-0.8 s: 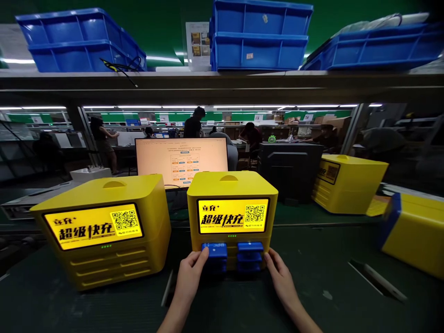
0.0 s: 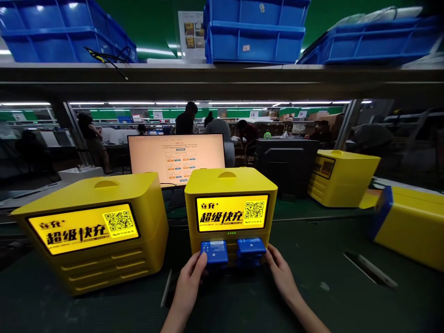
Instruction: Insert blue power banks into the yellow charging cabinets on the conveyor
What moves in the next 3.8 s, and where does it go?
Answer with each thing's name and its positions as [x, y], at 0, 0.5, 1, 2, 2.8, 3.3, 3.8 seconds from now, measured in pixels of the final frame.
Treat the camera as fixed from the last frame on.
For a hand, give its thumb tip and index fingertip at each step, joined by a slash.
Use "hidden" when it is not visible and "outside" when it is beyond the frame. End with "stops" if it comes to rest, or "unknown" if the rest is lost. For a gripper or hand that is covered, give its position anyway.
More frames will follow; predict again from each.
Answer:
pair of blue power banks: [216, 267] [216, 267] [216, 268] [217, 272] [130, 308] outside [62, 301]
pair of blue power banks: [250, 260] [250, 260] [250, 260] [252, 263] hidden hidden [111, 310]
left hand: [205, 253]/[207, 253] [204, 255]/[209, 256] [209, 265]/[205, 265] [209, 263]/[211, 261] unknown

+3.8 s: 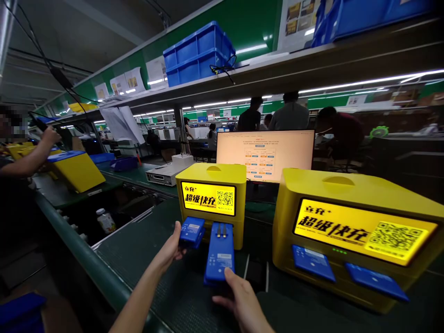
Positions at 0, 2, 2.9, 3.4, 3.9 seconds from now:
yellow charging cabinet: [350, 239] [350, 239] [350, 239] [374, 235] outside
blue power bank: [376, 282] [249, 293] hidden hidden hidden
left hand: [180, 222]/[187, 237] [192, 244]/[189, 240] [266, 212]/[265, 210] [313, 228]/[282, 197] outside/[298, 269]
right hand: [229, 270]/[217, 277] [255, 312]/[251, 312] [414, 318]/[403, 305] outside/[406, 296] outside

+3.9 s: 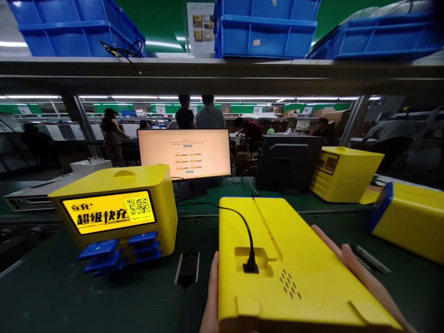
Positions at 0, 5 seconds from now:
yellow charging cabinet: [291, 273] outside
right hand: [343, 241]/[313, 231] outside

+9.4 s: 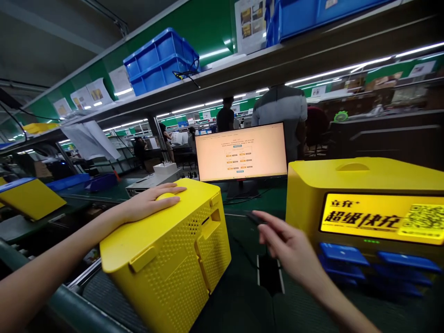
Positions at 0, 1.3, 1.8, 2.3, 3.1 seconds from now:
yellow charging cabinet: [368, 222] [368, 222] [368, 222] [368, 222] [331, 207]
yellow charging cabinet: [170, 252] [200, 222] [205, 211] stops
left hand: [179, 198]/[184, 189] [191, 174]/[181, 189] unknown

